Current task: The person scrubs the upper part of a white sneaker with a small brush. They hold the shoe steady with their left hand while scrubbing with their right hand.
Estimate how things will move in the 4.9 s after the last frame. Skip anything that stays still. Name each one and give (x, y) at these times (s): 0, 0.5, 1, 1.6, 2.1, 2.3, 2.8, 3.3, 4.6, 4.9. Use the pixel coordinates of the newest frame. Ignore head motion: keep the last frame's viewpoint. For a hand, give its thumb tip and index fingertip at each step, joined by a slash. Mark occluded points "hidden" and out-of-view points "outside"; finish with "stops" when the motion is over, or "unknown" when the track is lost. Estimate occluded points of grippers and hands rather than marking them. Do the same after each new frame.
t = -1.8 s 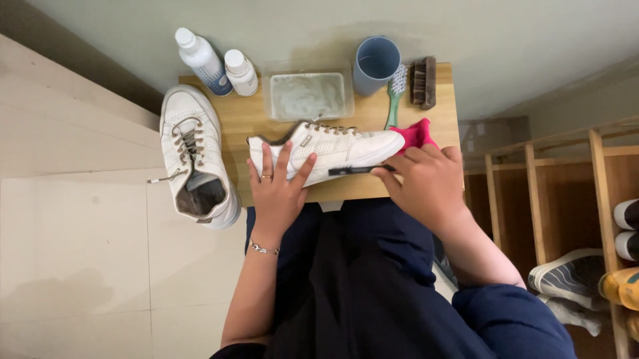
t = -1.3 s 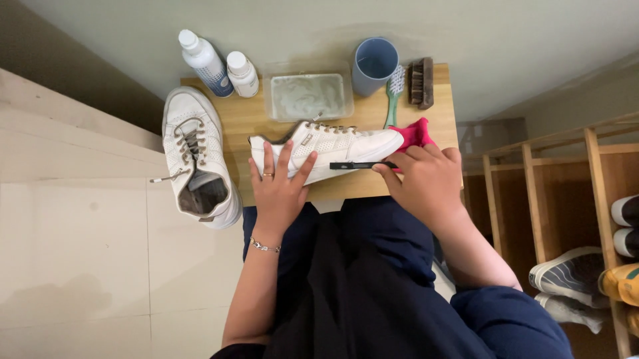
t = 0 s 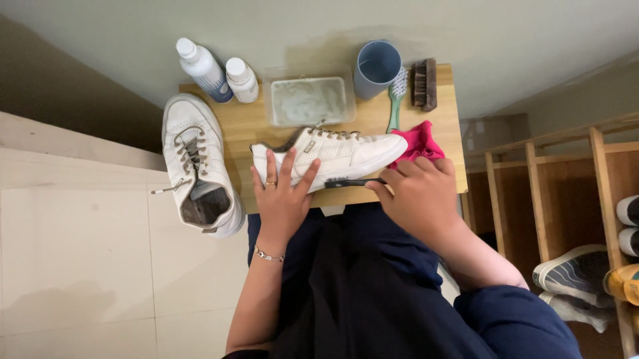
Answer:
small black toothbrush: (360, 182) (363, 181) (366, 179) (364, 172) (366, 169) (351, 174) (353, 177) (356, 177) (355, 176) (355, 169)
right hand: (373, 182)/(384, 176) (374, 181)/(386, 176) (378, 179)/(390, 172) (377, 172)/(391, 164) (382, 168)/(393, 161) (364, 175)/(374, 167) (363, 176)/(376, 171) (369, 175)/(380, 168) (367, 175)/(379, 169) (366, 168)/(378, 163)

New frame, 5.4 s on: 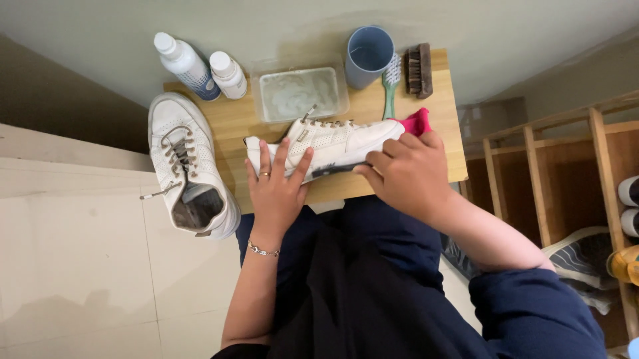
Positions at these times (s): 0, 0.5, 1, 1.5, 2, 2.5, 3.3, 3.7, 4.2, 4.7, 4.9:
small black toothbrush: (347, 168) (355, 168) (365, 161) (365, 159) (363, 158) (367, 154) (379, 169) (375, 176) (383, 171) (381, 166) (372, 172)
right hand: (361, 165)/(371, 158) (366, 166)/(379, 159) (381, 159)/(392, 153) (382, 156)/(393, 151) (379, 155)/(390, 149) (384, 155)/(395, 148) (407, 183)/(403, 169) (400, 202)/(396, 189) (406, 193)/(403, 188) (404, 191)/(400, 181) (392, 197)/(387, 185)

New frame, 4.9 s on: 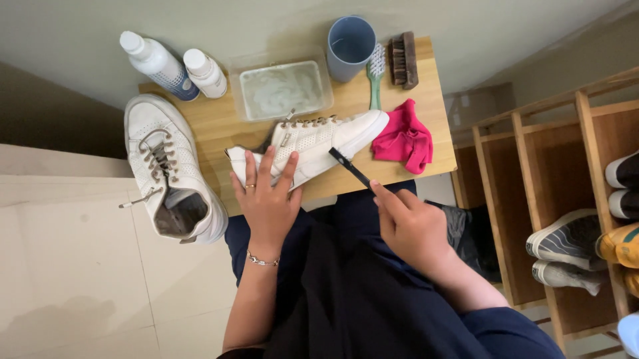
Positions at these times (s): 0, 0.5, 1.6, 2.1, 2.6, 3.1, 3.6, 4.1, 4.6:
small black toothbrush: (356, 173) (364, 163) (354, 164) (371, 161) (371, 154) (369, 152) (362, 161) (364, 162) (352, 169)
left hand: (303, 173)/(300, 153) (300, 171)/(299, 153) (311, 177)/(295, 150) (310, 184)/(300, 153) (311, 182)/(301, 154) (312, 185)/(302, 154) (327, 200)/(304, 148) stops
right hand: (379, 197)/(372, 186) (384, 187)/(382, 176) (377, 189)/(370, 180) (397, 186)/(391, 179) (393, 177)/(388, 169) (392, 174)/(387, 165) (384, 184)/(381, 174) (387, 185)/(384, 175) (379, 191)/(373, 182)

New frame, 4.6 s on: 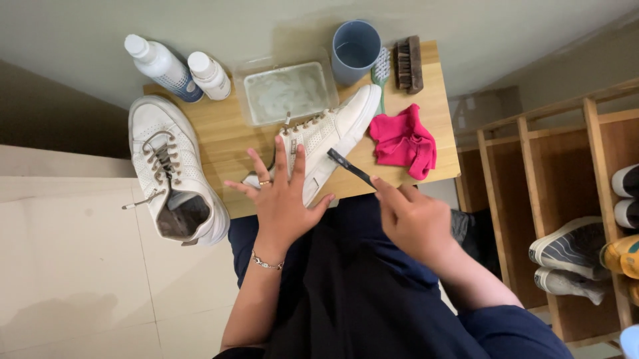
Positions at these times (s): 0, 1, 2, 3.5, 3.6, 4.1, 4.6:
small black toothbrush: (355, 171) (346, 180) (352, 179) (371, 146) (371, 153) (384, 151) (383, 150)
right hand: (382, 193)/(377, 185) (375, 201)/(367, 190) (384, 199)/(376, 186) (397, 172)/(390, 161) (398, 179)/(391, 167) (412, 173)/(406, 163) (411, 176)/(406, 164)

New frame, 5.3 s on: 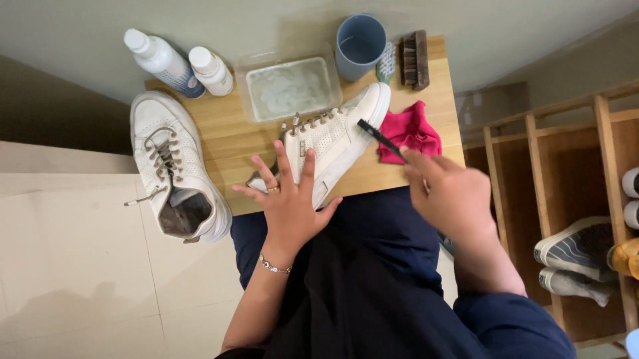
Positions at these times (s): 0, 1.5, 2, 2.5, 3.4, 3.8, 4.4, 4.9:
small black toothbrush: (384, 141) (366, 170) (372, 158) (364, 154) (373, 143) (364, 144) (366, 151) (368, 145)
right hand: (409, 169)/(407, 155) (390, 196)/(385, 181) (405, 172)/(395, 159) (391, 149)/(389, 141) (399, 130)/(399, 125) (389, 131)/(388, 127) (387, 139)/(387, 134) (391, 129)/(392, 124)

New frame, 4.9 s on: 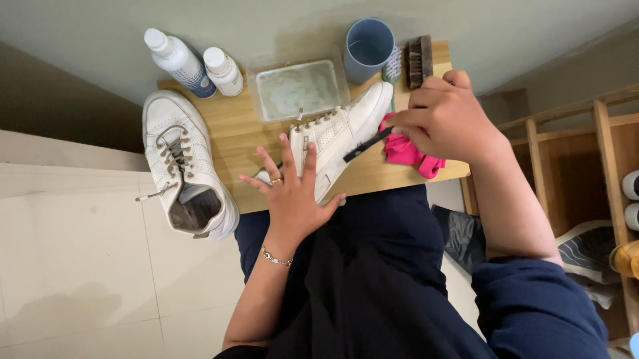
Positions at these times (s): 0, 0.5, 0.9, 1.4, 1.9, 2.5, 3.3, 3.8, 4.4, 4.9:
small black toothbrush: (371, 142) (365, 139) (367, 142) (380, 135) (383, 123) (383, 121) (387, 125) (391, 121) (380, 132) (383, 137)
right hand: (395, 126)/(395, 122) (389, 126)/(389, 119) (396, 126)/(387, 123) (415, 118)/(405, 115) (416, 108)/(408, 104) (417, 108)/(407, 104) (414, 119)/(412, 111) (419, 114)/(416, 107) (406, 127)/(405, 119) (411, 130)/(410, 122)

